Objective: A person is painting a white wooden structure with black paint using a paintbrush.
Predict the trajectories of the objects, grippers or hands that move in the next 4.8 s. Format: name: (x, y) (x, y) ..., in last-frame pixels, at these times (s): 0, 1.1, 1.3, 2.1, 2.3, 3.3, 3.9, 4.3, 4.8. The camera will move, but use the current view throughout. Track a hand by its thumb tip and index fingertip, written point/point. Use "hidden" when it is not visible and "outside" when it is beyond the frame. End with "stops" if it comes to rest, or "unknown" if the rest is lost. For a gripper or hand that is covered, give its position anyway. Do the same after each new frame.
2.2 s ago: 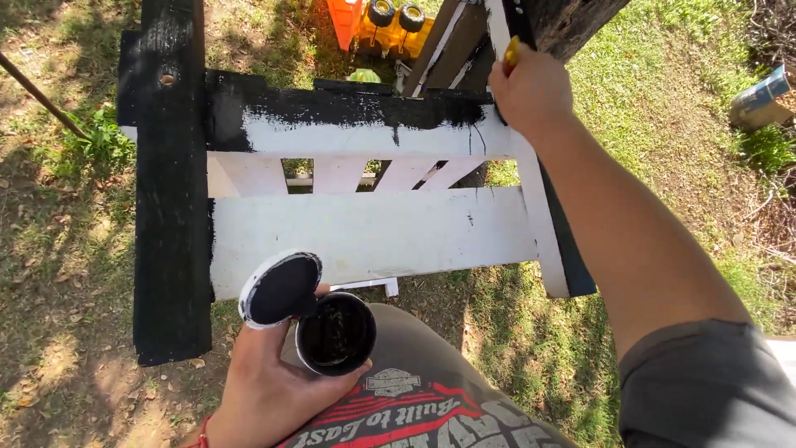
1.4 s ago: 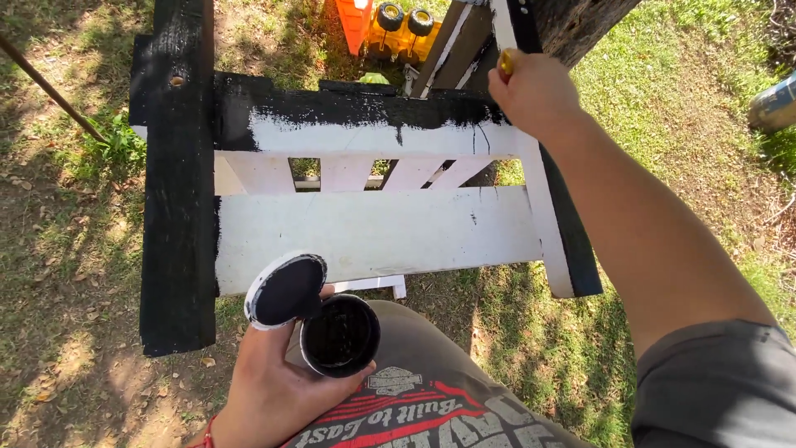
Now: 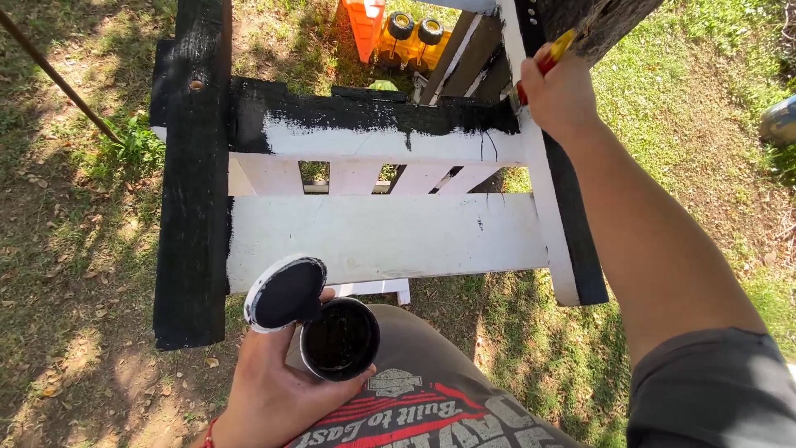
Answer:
paintbrush with red and yellow handle: (537, 72) (485, 56) (426, 70) (420, 61) (417, 50) (437, 55) (424, 64) (476, 7) (494, 310)
small paint pot with white flip lid: (338, 339) (337, 337) (338, 339) (316, 343) (323, 341) (317, 344) (311, 349) (312, 343) (331, 319)
left hand: (365, 367)/(332, 296) (366, 365)/(330, 294) (367, 367)/(333, 295) (350, 370)/(303, 302) (354, 368)/(314, 302) (351, 369)/(304, 304) (347, 372)/(294, 309) (348, 365)/(295, 303) (357, 341)/(318, 274)
right hand: (526, 64)/(535, 81) (478, 43)/(468, 57) (418, 68)/(413, 76) (413, 60)/(414, 80) (411, 42)/(413, 57) (425, 64)/(425, 74) (414, 76)/(409, 83) (463, 19)/(457, 14) (531, 348)/(525, 308)

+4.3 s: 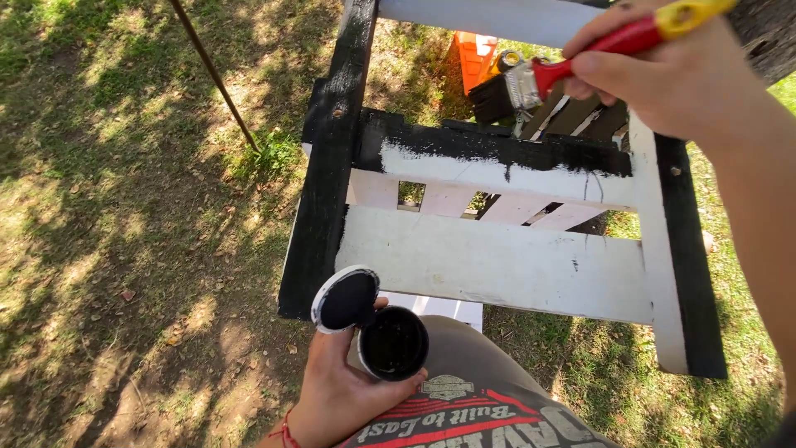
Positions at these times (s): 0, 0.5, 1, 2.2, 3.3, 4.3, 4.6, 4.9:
paintbrush with red and yellow handle: (591, 56) (575, 348) (538, 364) (530, 370) (610, 233) (530, 111) (543, 103) (575, 125)
small paint pot with white flip lid: (392, 342) (414, 323) (416, 327) (424, 322) (419, 301) (404, 343) stops
left hand: (420, 371)/(383, 304) (433, 348)/(408, 281) (433, 351)/(403, 270) (438, 341)/(403, 274) (438, 337)/(410, 263) (421, 375)/(397, 301) stops
right hand: (577, 67)/(571, 62) (612, 394)/(611, 353) (498, 392)/(489, 323) (507, 400)/(502, 347) (649, 213)/(616, 217) (523, 111)/(520, 126) (545, 92)/(542, 99) (567, 121)/(571, 130)

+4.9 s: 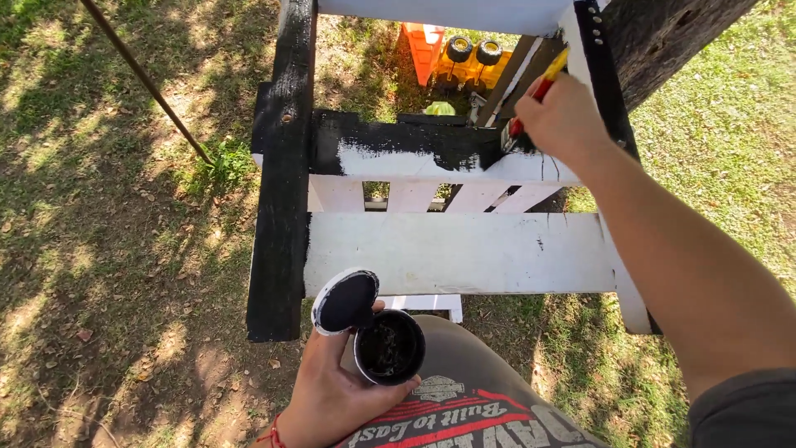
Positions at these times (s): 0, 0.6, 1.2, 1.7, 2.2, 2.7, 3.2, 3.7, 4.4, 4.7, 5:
paintbrush with red and yellow handle: (529, 108) (500, 118) (498, 128) (488, 118) (464, 131) (468, 124) (466, 103) (414, 101) (493, 331) (485, 337) (472, 357)
small paint pot with white flip lid: (388, 347) (400, 346) (389, 345) (385, 349) (377, 356) (370, 358) (368, 358) (355, 363) (360, 317) (361, 311) (371, 321)
left hand: (413, 376)/(381, 307) (421, 380)/(393, 306) (415, 376)/(384, 305) (413, 379)/(376, 310) (410, 384)/(367, 315) (404, 384)/(361, 316) (401, 385)/(357, 317) (389, 389)/(343, 324) (388, 341)/(346, 277) (382, 338)/(323, 260) (387, 343)/(335, 279)
right hand: (521, 105)/(526, 113) (499, 118)/(495, 127) (490, 127)/(491, 137) (477, 122)/(478, 127) (458, 129)/(466, 151) (462, 133)/(468, 146) (456, 102)/(457, 115) (409, 106)/(413, 118) (509, 363)/(504, 325) (503, 368)/(499, 321) (469, 405)/(463, 334)

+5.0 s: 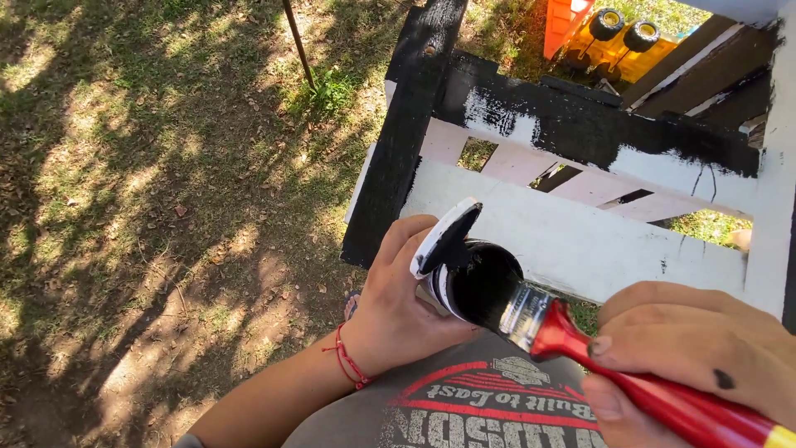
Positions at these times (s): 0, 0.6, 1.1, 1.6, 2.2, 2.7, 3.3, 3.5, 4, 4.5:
paintbrush with red and yellow handle: (603, 361) (534, 370) (513, 356) (536, 362) (604, 366) (628, 99) (544, 69) (554, 67) (551, 81) (547, 60)
small paint pot with white flip lid: (476, 284) (472, 290) (470, 295) (476, 295) (455, 274) (418, 318) (387, 337) (388, 341) (408, 344) (418, 348)
left hand: (484, 311)/(454, 230) (485, 316)/(444, 233) (478, 327)/(440, 237) (494, 328)/(450, 240) (484, 310)/(426, 219) (448, 352)/(412, 266) (414, 372)/(380, 284) (417, 372)/(381, 287) (434, 381)/(399, 293) (450, 390)/(412, 298)
right hand: (582, 407)/(602, 333) outside/(529, 414) (512, 443)/(507, 395) outside/(536, 411) outside/(648, 392) (619, 95)/(614, 93) (548, 62)/(538, 72) (555, 56)/(547, 64) (554, 70)/(545, 84) (546, 56)/(536, 69)

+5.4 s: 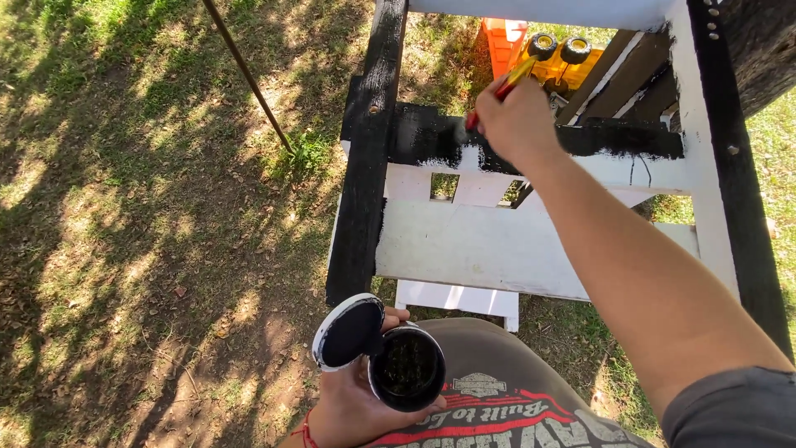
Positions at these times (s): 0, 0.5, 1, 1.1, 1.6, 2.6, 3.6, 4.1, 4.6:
paintbrush with red and yellow handle: (489, 100) (457, 102) (503, 97) (520, 100) (472, 98) (541, 115) (644, 90) (602, 139) (608, 130)
small paint pot with white flip lid: (405, 367) (407, 369) (405, 362) (408, 360) (410, 356) (423, 349) (416, 348) (424, 354) (414, 363)
left hand: (437, 402)/(395, 321) (436, 404)/(400, 320) (435, 398)/(399, 316) (436, 397)/(401, 315) (439, 389)/(405, 309) (453, 388)/(423, 304) (447, 387)/(419, 305) (454, 392)/(426, 308) (443, 405)/(416, 316)
right hand: (484, 98)/(481, 114) (449, 102)/(451, 113) (491, 105)/(498, 123) (509, 99)/(519, 123) (468, 92)/(466, 102) (532, 119)/(526, 127) (629, 101)/(646, 123) (596, 130)/(599, 134) (602, 135)/(606, 149)

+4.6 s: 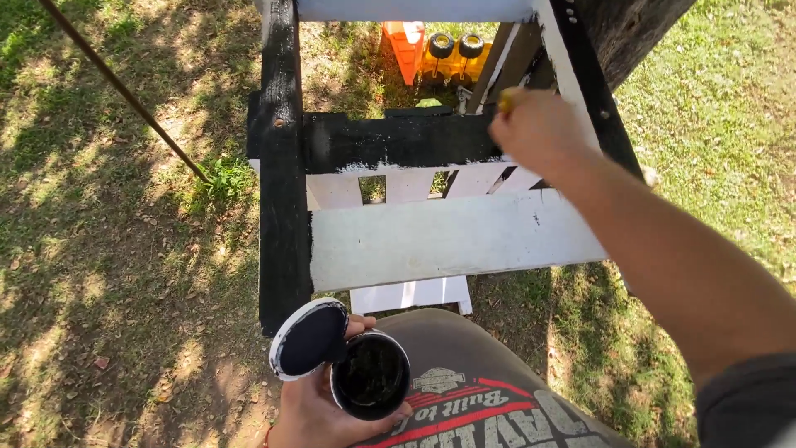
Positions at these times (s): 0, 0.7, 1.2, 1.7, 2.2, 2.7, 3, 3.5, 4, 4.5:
paintbrush with red and yellow handle: (504, 112) (526, 124) (504, 126) (500, 107) (515, 113) (502, 135) (488, 123) (478, 107) (469, 145) (486, 144)
small paint pot with white flip lid: (369, 375) (377, 365) (391, 361) (388, 360) stops
left hand: (406, 408)/(363, 326) (413, 396)/(374, 319) (426, 392)/(382, 316) (426, 391)/(378, 316) (419, 388)/(374, 314) stops
right hand: (499, 118)/(506, 129) (522, 126)/(515, 126) (505, 115)/(499, 131) (493, 94)/(498, 106) (499, 105)/(511, 124) (493, 147)/(481, 147) (483, 116)/(484, 133) (468, 105)/(478, 119) (461, 154)/(461, 159) (481, 157)/(478, 156)

